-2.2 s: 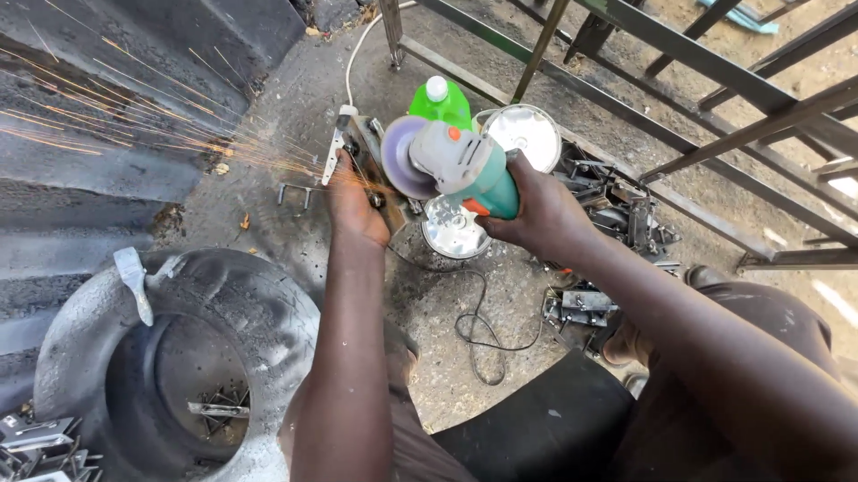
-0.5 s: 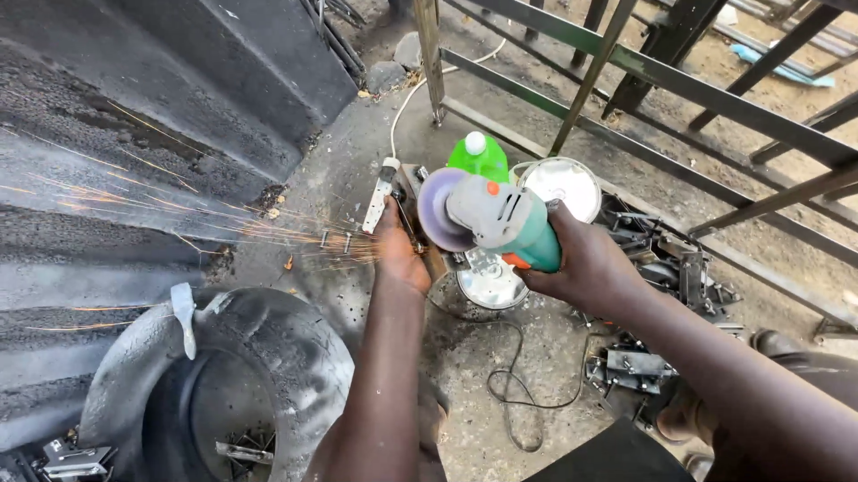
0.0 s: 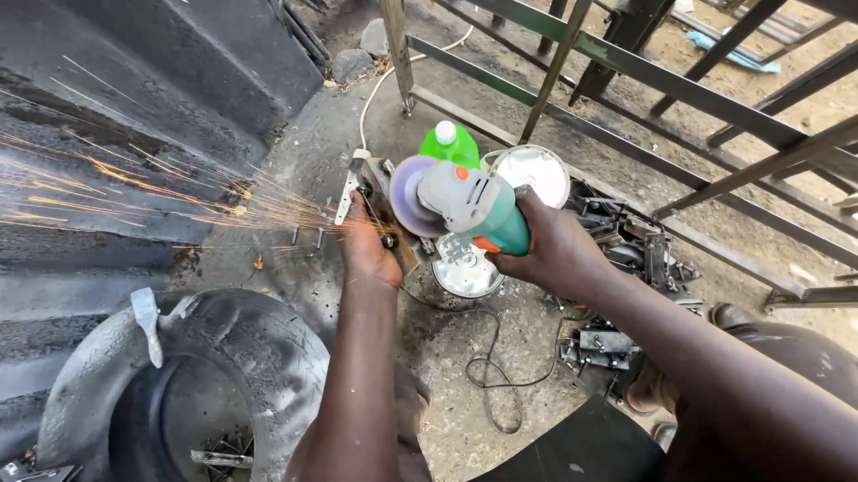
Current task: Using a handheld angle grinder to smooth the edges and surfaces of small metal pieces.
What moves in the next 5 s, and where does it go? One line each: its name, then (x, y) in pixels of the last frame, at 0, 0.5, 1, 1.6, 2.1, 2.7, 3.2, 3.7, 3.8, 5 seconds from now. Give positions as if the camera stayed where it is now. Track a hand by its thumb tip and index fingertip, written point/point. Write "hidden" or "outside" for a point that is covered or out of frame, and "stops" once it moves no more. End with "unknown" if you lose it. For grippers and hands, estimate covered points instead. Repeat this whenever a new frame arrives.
teal and grey angle grinder: (489, 217) (491, 224) (509, 205) (518, 186) (527, 173) (535, 170) (538, 168) (547, 158) (544, 163) (537, 168)
steel bracket with bolts: (385, 212) (382, 203) (419, 215) (414, 202) (423, 213) (427, 230) (427, 229) (428, 225) (432, 228) (409, 209)
left hand: (355, 190)/(385, 182) (353, 187)/(383, 180) (383, 176)/(405, 169) (367, 160)/(400, 155) (393, 160)/(389, 168) (414, 178)/(418, 180) (411, 179)/(415, 186) (416, 173)/(416, 181) (417, 177)/(417, 181) (375, 164)/(402, 165)
right hand: (489, 257)/(511, 210) (489, 263)/(509, 216) (491, 252)/(507, 196) (498, 222)/(513, 173) (522, 218)/(554, 172) (530, 214)/(562, 168) (543, 212)/(570, 165) (542, 203)/(573, 153) (541, 206)/(573, 155) (521, 217)/(551, 173)

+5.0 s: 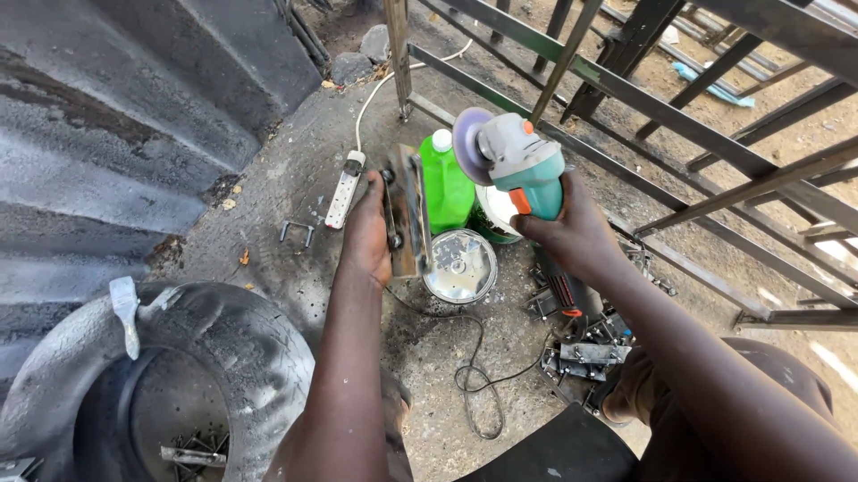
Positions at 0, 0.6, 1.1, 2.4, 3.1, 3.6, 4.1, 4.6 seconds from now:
teal and grey angle grinder: (531, 181) (489, 224) stops
steel bracket with bolts: (406, 212) (379, 214) (375, 219) (385, 217) stops
left hand: (377, 167)/(402, 169) (341, 196)/(359, 194) (340, 201)/(361, 202) (350, 206)/(370, 205) (352, 203)/(378, 204) (337, 209)/(361, 210) (339, 208)/(369, 206) (342, 208)/(361, 202)
right hand: (514, 226)/(543, 186) (481, 267)/(505, 221) (490, 270)/(512, 221) (497, 267)/(516, 218) (500, 270)/(517, 223) stops

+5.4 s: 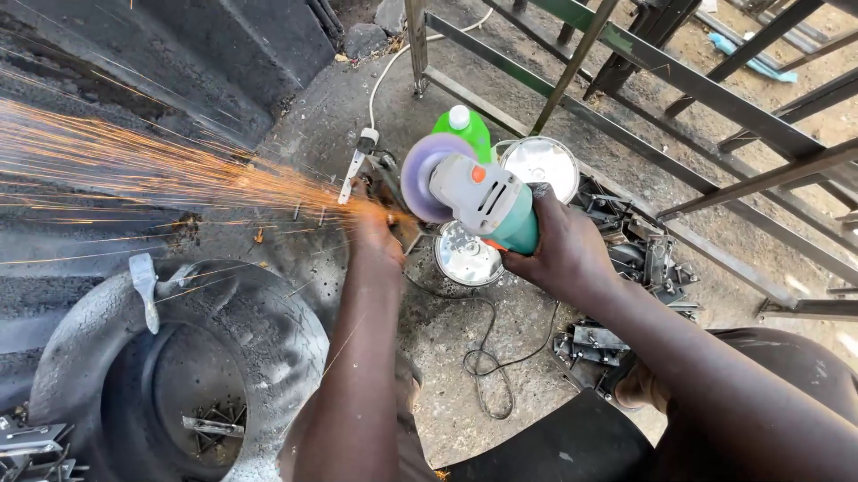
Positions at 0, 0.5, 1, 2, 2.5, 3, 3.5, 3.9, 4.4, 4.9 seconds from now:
teal and grey angle grinder: (503, 214) (504, 216) (503, 218) (553, 219) (514, 209) (504, 225) stops
steel bracket with bolts: (389, 199) (384, 201) (389, 201) (378, 186) (374, 191) (379, 195) stops
left hand: (349, 195)/(378, 192) (336, 184)/(366, 186) (345, 184)/(371, 181) (319, 144)/(344, 147) (323, 166)/(349, 167) (340, 177)/(358, 181) (347, 174)/(367, 172) (349, 181)/(363, 177) (342, 183)/(356, 183) (339, 174)/(357, 171)
right hand: (511, 255)/(535, 215) (512, 259)/(534, 218) (510, 260)/(534, 215) (537, 217)/(532, 224) (490, 256)/(523, 204) (503, 268)/(528, 222) (501, 271)/(525, 220) (495, 271)/(521, 218) (505, 272)/(529, 224) (506, 273)/(528, 224)

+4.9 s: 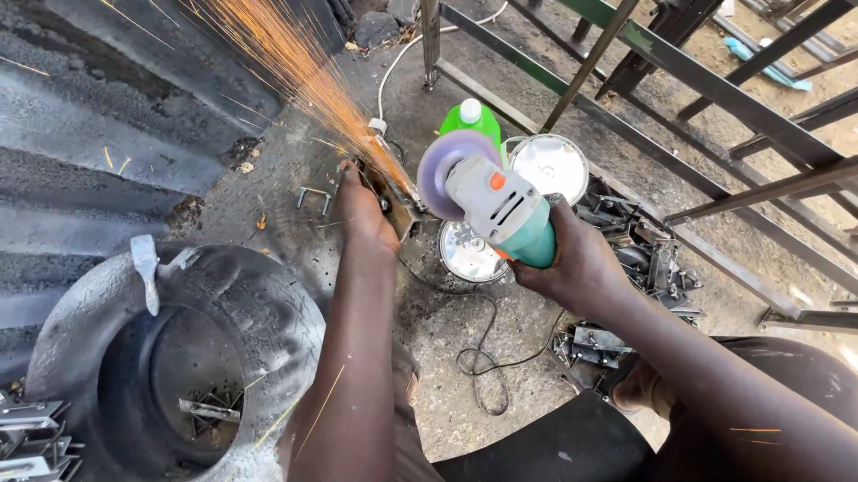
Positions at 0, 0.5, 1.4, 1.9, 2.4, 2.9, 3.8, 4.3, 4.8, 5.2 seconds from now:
left hand: (348, 162)/(366, 160) (355, 172)/(382, 175) (361, 177)/(390, 177) (360, 181)/(391, 179) (365, 172)/(387, 173) (356, 169)/(386, 170) (348, 169)/(372, 178) (362, 167)/(371, 169) (368, 179)/(385, 169) (352, 173)/(370, 178)

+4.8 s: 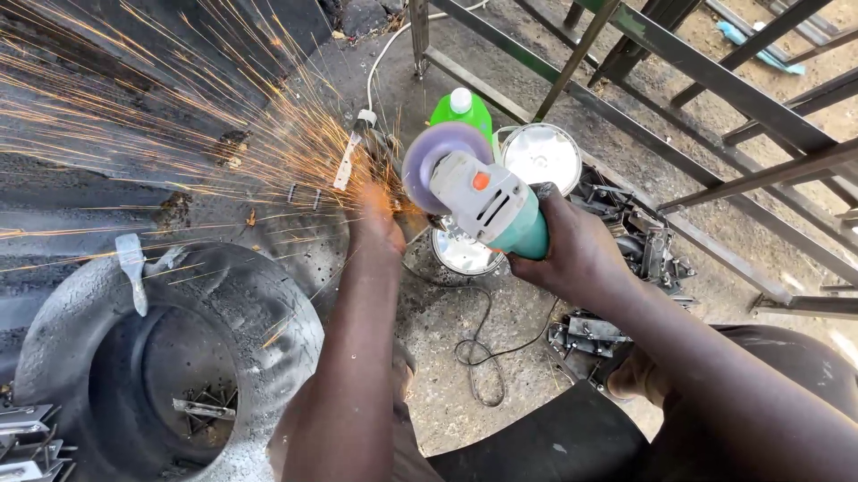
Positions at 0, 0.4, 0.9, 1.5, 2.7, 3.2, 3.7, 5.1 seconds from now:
steel bracket with bolts: (391, 185) (387, 184) (379, 184) (371, 181) (356, 164) (370, 137) (379, 137) (377, 138)
left hand: (356, 172)/(375, 161) (340, 166)/(359, 171) (341, 176)/(354, 179) (338, 148)/(356, 151) (299, 126)/(331, 129) (357, 122)/(368, 136) (367, 125)/(372, 138) (361, 128)/(371, 141)

